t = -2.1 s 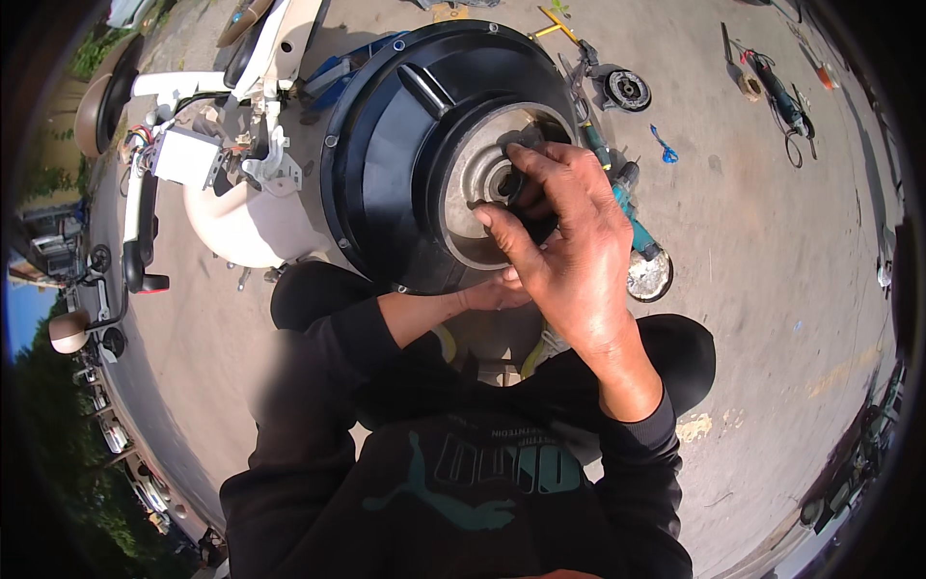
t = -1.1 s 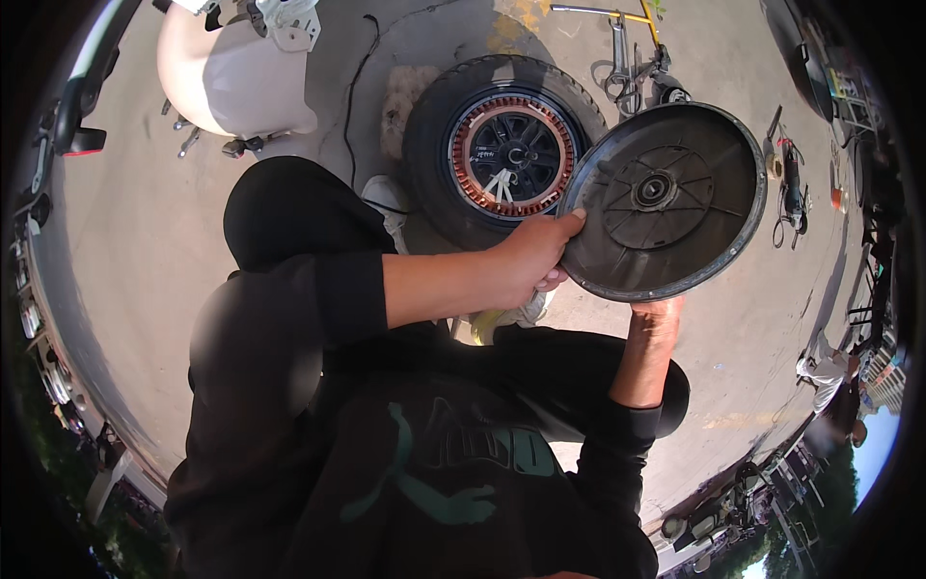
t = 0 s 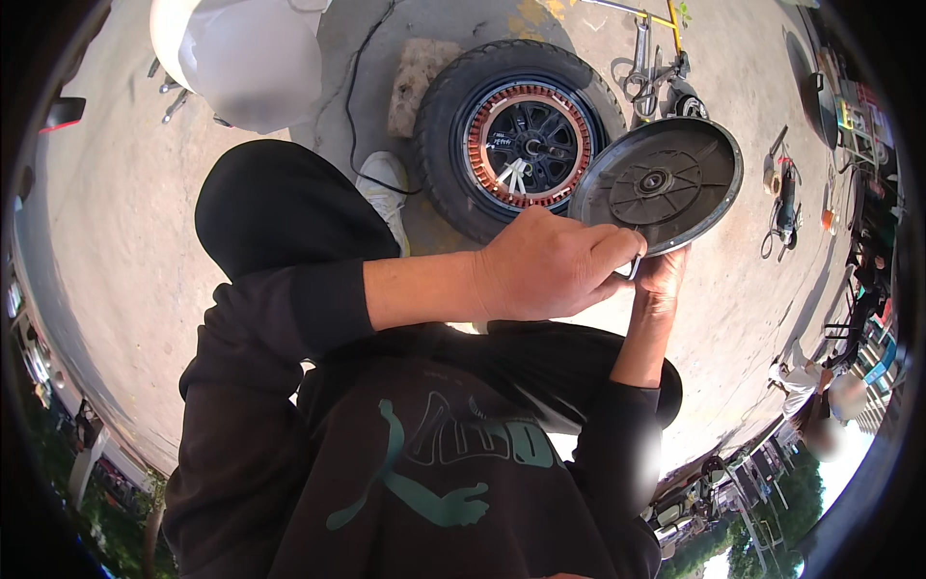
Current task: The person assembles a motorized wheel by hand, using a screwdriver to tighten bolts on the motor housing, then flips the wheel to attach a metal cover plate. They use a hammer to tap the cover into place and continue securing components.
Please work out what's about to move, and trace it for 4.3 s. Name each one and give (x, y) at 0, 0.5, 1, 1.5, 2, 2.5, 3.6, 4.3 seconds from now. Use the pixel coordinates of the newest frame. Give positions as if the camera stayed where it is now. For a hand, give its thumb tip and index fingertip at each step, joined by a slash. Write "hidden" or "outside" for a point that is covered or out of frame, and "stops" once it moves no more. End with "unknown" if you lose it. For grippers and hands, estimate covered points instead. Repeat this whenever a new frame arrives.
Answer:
black round motor cover plate: (657, 185) (586, 157) (539, 145) stops
small metal hex key: (634, 266) (546, 164) (519, 172) (499, 178) (483, 184) (490, 184) hidden (442, 142)
left hand: (624, 293)/(625, 249) (566, 195)/(560, 162) (485, 182)/(480, 168) (490, 190)/(484, 182) (503, 191)/(493, 190) (501, 182)/(493, 209) (481, 163)/(468, 165) (456, 149)/(447, 152)
right hand: (671, 217)/(666, 189) (599, 172)/(601, 160) (540, 155)/(570, 138) (537, 163)/(566, 143) (544, 163)/(565, 144) (542, 162)/(564, 143) (539, 159)/(563, 146) (574, 153)/(605, 141)

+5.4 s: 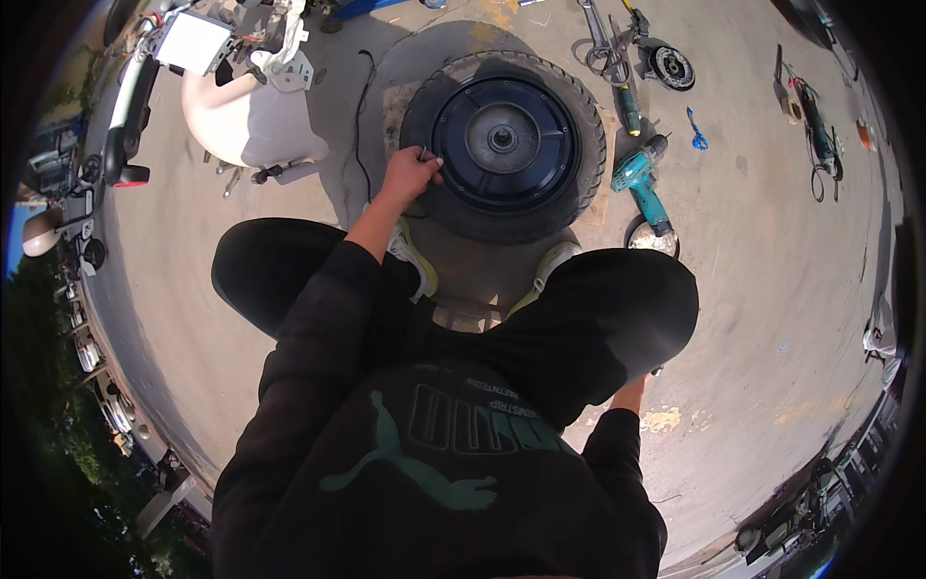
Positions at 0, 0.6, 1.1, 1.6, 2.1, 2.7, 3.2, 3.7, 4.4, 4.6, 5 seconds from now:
ball-peen hammer with wooden handle: hidden (878, 293) (549, 121) (498, 78) (514, 60) (515, 90) (515, 84) (518, 64) (536, 81) (533, 54) (546, 65)
small metal hex key: (424, 153) (436, 152) (449, 151) stops
left hand: (439, 160)/(435, 165) (448, 158)/(445, 163) (457, 156)/(453, 159) (453, 161)/(450, 164) (449, 163)/(446, 165) (452, 160)/(447, 162) (454, 161)/(450, 162) (451, 168)/(446, 171) stops

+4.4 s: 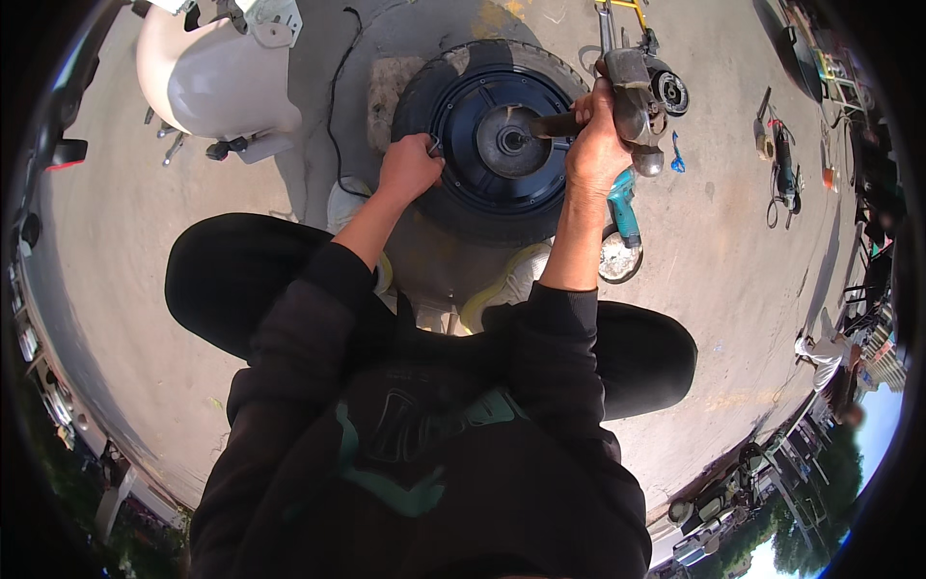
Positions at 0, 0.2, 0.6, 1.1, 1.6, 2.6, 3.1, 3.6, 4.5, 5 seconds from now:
ball-peen hammer with wooden handle: (605, 119) (650, 115) (634, 114) (627, 137) (620, 214) (660, 294) (619, 292) (576, 289) stops
small metal hex key: (434, 146) (427, 145) (427, 146) (432, 150) (426, 143) (430, 177) (441, 139) (483, 139) (487, 135) (449, 109)
left hand: (437, 160)/(433, 161) (433, 160)/(428, 161) (433, 159)/(428, 161) (434, 162)/(429, 164) (433, 148)/(428, 128) (447, 181)/(450, 179) (453, 135)/(456, 128) (481, 134)/(494, 114) (491, 126)/(502, 113) (458, 108)/(465, 91)
right hand: (594, 81)/(594, 68) (634, 72)/(620, 84) (620, 71)/(615, 51) (618, 93)/(620, 89) (643, 175)/(630, 181) (636, 312)/(636, 315) (579, 290)/(591, 291) (530, 145)/(529, 114) (536, 152)/(541, 123) (539, 321)/(549, 325)

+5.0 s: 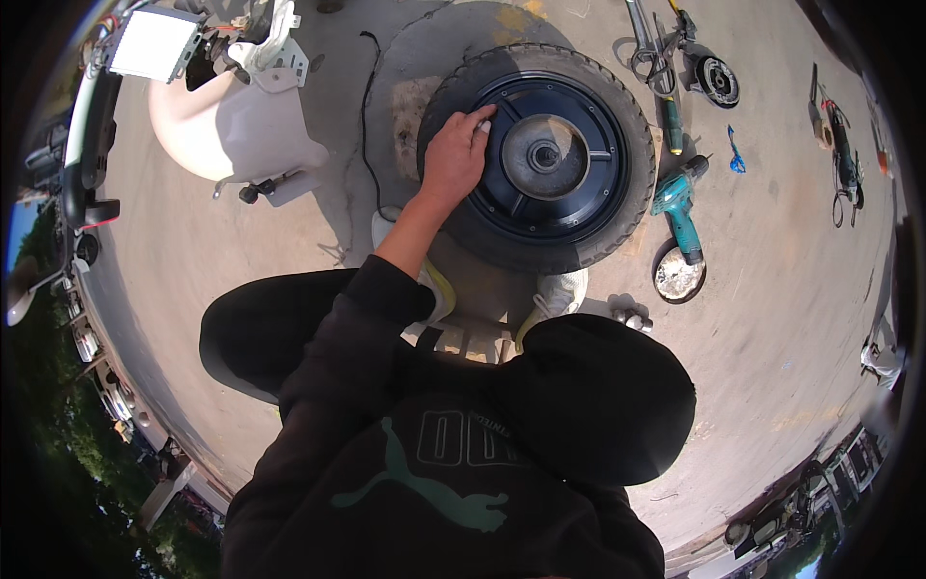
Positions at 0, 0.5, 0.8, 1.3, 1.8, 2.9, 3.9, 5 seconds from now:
ball-peen hammer with wooden handle: (629, 314) (663, 307) (824, 228) (573, 131) (553, 140) (559, 107) (535, 94) (529, 97)
left hand: (488, 126)/(494, 107) (496, 141)/(511, 107) (496, 148)/(510, 111) (490, 161)/(481, 124) (468, 161)/(440, 146) (474, 173)/(418, 148) (479, 172)/(423, 140) (477, 169)/(419, 139)
right hand: (600, 342)/(611, 346) (649, 344)/(653, 350) (824, 212)/(807, 201) (561, 114)/(559, 138) (542, 121)/(538, 128) (549, 115)/(563, 84) (559, 122)/(540, 80) (559, 119)/(528, 79)

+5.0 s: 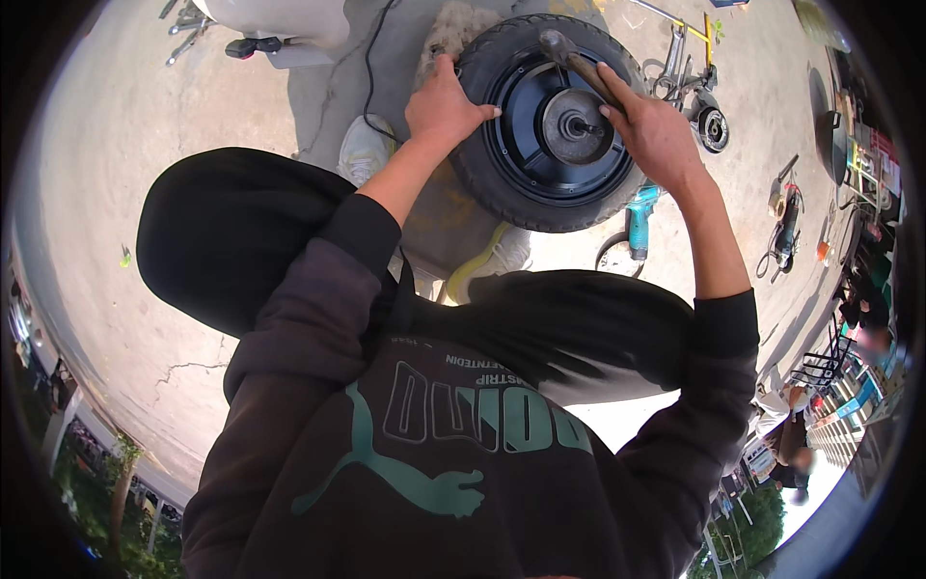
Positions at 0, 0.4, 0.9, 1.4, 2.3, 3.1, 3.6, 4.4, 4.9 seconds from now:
left hand: (495, 112)/(448, 60) (496, 111)/(449, 59) (497, 111)/(449, 60) (498, 108)/(450, 57) (499, 110)/(451, 60) (498, 106)/(458, 47) (501, 102)/(465, 44) stops
right hand: (608, 107)/(599, 63) (606, 112)/(601, 68) (613, 109)/(609, 65) (608, 112)/(600, 66) (609, 117)/(607, 75) (606, 117)/(604, 74) (608, 119)/(605, 78) stops

